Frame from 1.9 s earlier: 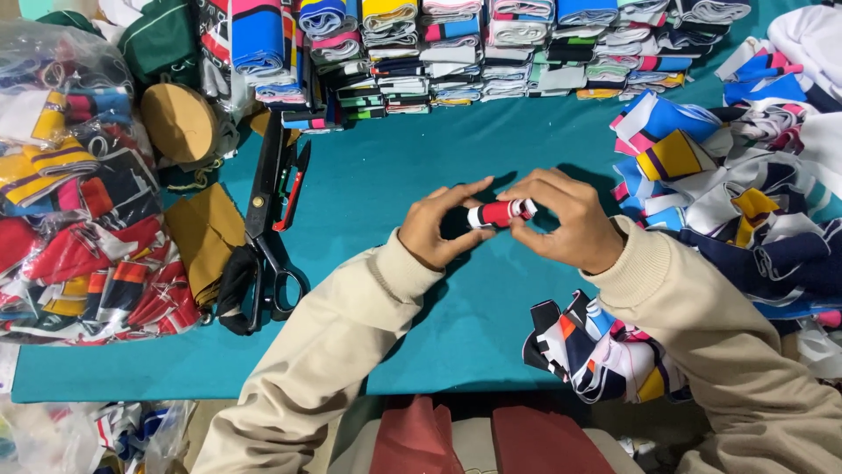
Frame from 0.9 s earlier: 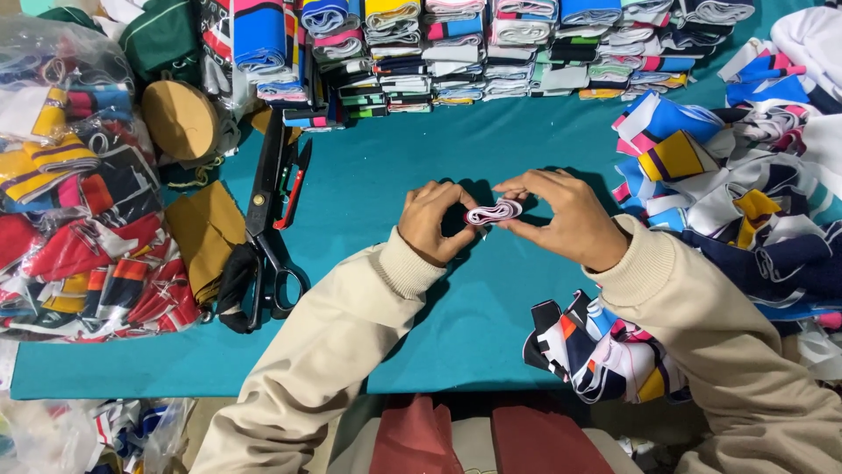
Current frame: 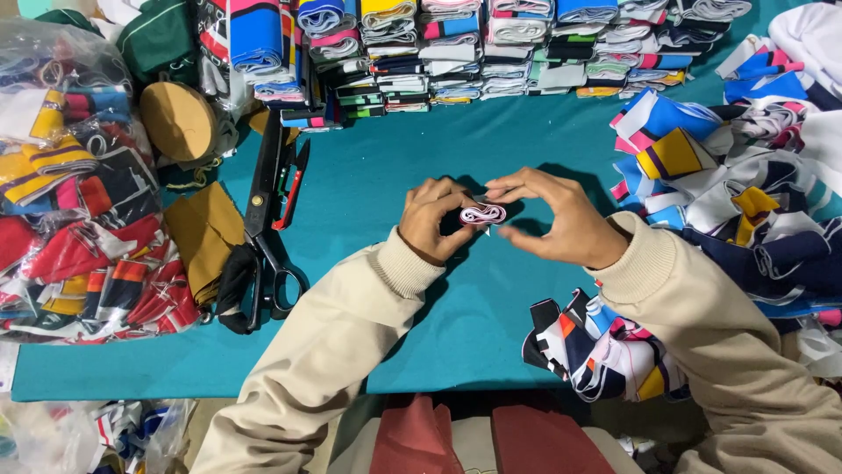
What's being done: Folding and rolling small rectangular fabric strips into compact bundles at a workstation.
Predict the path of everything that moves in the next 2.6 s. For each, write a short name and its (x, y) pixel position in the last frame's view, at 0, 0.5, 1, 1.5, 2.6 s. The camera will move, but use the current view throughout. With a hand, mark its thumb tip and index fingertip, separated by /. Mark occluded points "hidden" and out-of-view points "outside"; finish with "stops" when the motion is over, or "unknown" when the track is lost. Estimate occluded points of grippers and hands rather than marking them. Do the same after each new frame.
left hand: (477, 225)/(475, 214) (480, 228)/(487, 209) (481, 226)/(474, 168) (486, 222)/(485, 208) (475, 215)/(479, 205)
right hand: (498, 226)/(486, 189) (495, 219)/(489, 213) (500, 214)/(499, 205) (500, 214)/(499, 210) (497, 212)/(493, 204)

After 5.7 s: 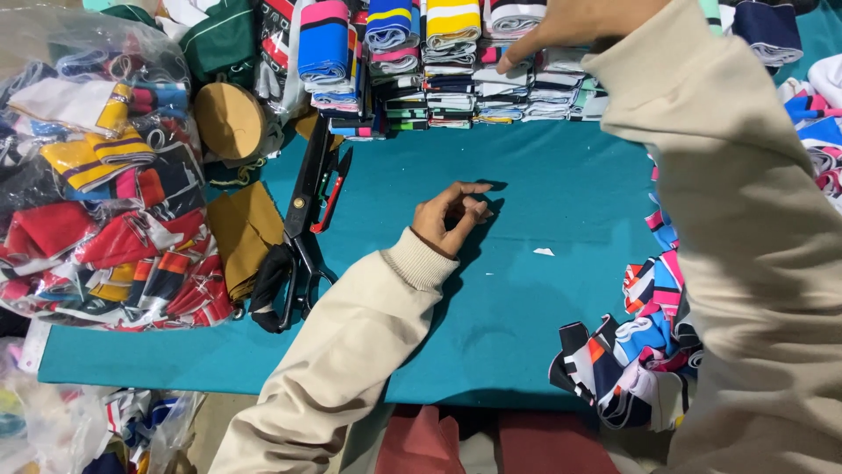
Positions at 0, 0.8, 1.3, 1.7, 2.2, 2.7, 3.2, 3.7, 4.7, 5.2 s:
black fabric strip with white stripe: (572, 358) (572, 358) (581, 357) (569, 276) (507, 233) (503, 231) (540, 168) (565, 148) (529, 172) (506, 203)
left hand: (481, 204)/(487, 189) (486, 205)/(492, 191) (575, 345)/(574, 321) (531, 233)/(527, 235) (478, 181)/(462, 150) (473, 232)/(472, 173) (458, 192)/(450, 181) (456, 179)/(457, 176) (507, 222)/(516, 240) (486, 182)/(507, 193)
right hand: (508, 76)/(528, 51) (631, 81)/(686, 89) (594, 213)/(590, 190) (547, 209)/(532, 225) (535, 234)/(527, 236) (547, 242)/(548, 242) (627, 139)/(623, 144) (669, 126)/(676, 122) (527, 211)/(524, 199) (526, 231)/(507, 253)

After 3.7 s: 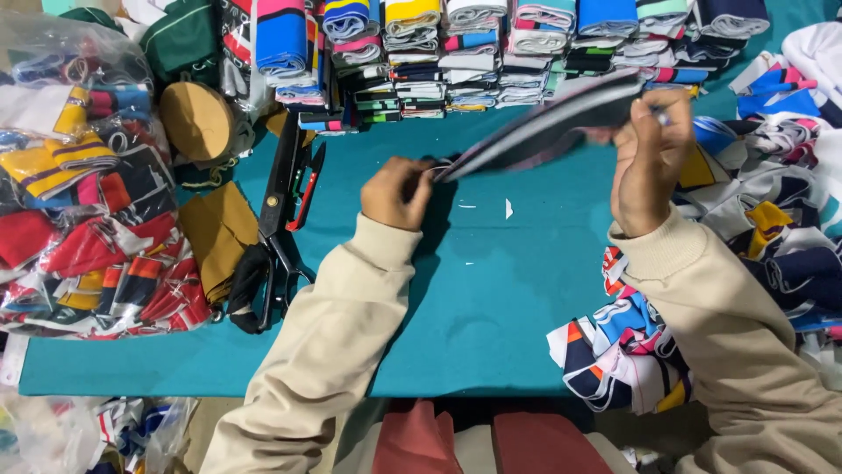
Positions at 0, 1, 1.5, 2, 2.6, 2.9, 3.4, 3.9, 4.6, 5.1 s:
black fabric strip with white stripe: (533, 136) (497, 162) (474, 194) (479, 195) (483, 194) (484, 192) (484, 187) (467, 190) (470, 195) (478, 192)
left hand: (430, 172)/(431, 169) (481, 213)/(492, 230) (457, 174)/(480, 184) (465, 192)/(472, 207) (467, 196)/(479, 211) (469, 182)/(478, 207) (488, 209)/(491, 203) (457, 187)/(456, 170) (461, 192)/(469, 180) (459, 187)/(475, 177)
right hand: (634, 109)/(642, 105) (498, 201)/(494, 189) (494, 221)/(477, 244) (482, 243)/(465, 232) (490, 223)/(496, 210) (486, 224)/(494, 195) (490, 223)/(494, 179) (501, 208)/(496, 183) (490, 218)/(474, 227) (492, 223)/(483, 227)

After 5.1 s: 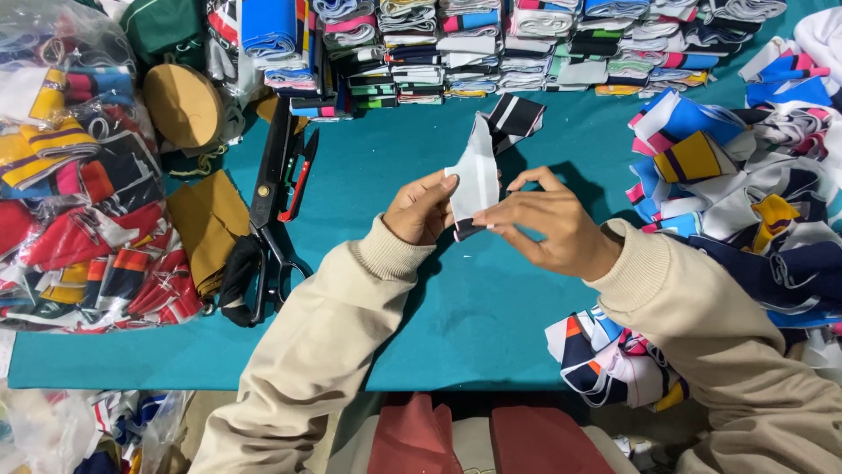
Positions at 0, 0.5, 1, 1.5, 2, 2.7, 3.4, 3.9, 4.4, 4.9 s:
left hand: (457, 181)/(473, 171) (476, 201)/(478, 180) (477, 190)/(482, 170) (457, 182)/(467, 171) (465, 190)/(477, 181) (465, 191)/(480, 182) (467, 184)/(476, 175) (470, 191)/(474, 174) (455, 177)/(461, 164) (458, 176)/(464, 165)
right hand: (491, 220)/(481, 224) (508, 188)/(501, 171) (504, 185)/(507, 166) (510, 182)/(503, 170) (489, 208)/(475, 219) (492, 202)/(473, 208) (499, 204)/(488, 187) (502, 192)/(505, 164) (501, 189)/(498, 174) (497, 196)/(492, 190)

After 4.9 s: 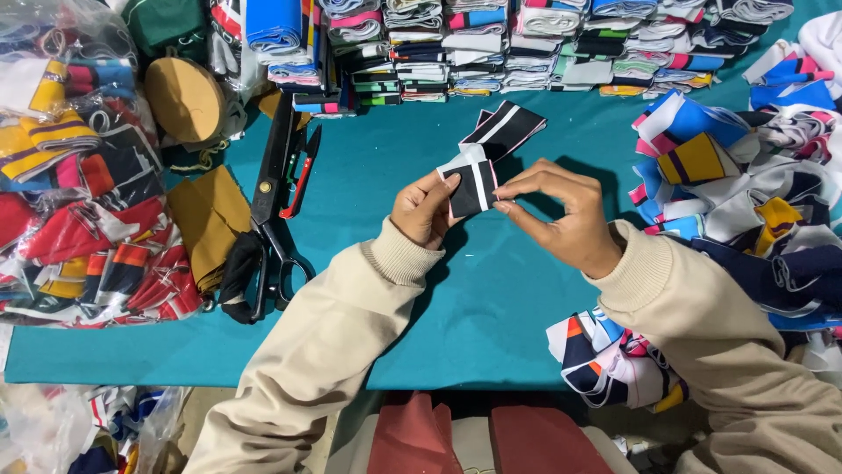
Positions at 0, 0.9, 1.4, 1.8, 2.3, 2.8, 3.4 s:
black fabric strip with white stripe: (470, 183) (476, 194) (488, 184) (474, 188) (478, 192) (476, 195) (482, 184)
left hand: (460, 175)/(467, 165) (470, 174)/(486, 172) (481, 201)/(484, 179) (468, 179)/(475, 162) (471, 188)/(481, 174) (471, 176)/(484, 165) (475, 198)/(481, 173)
right hand: (501, 196)/(496, 190) (492, 220)/(478, 222) (506, 196)/(503, 173) (502, 199)/(505, 177) (495, 206)/(477, 216) (495, 227)/(480, 232) (502, 198)/(505, 170)

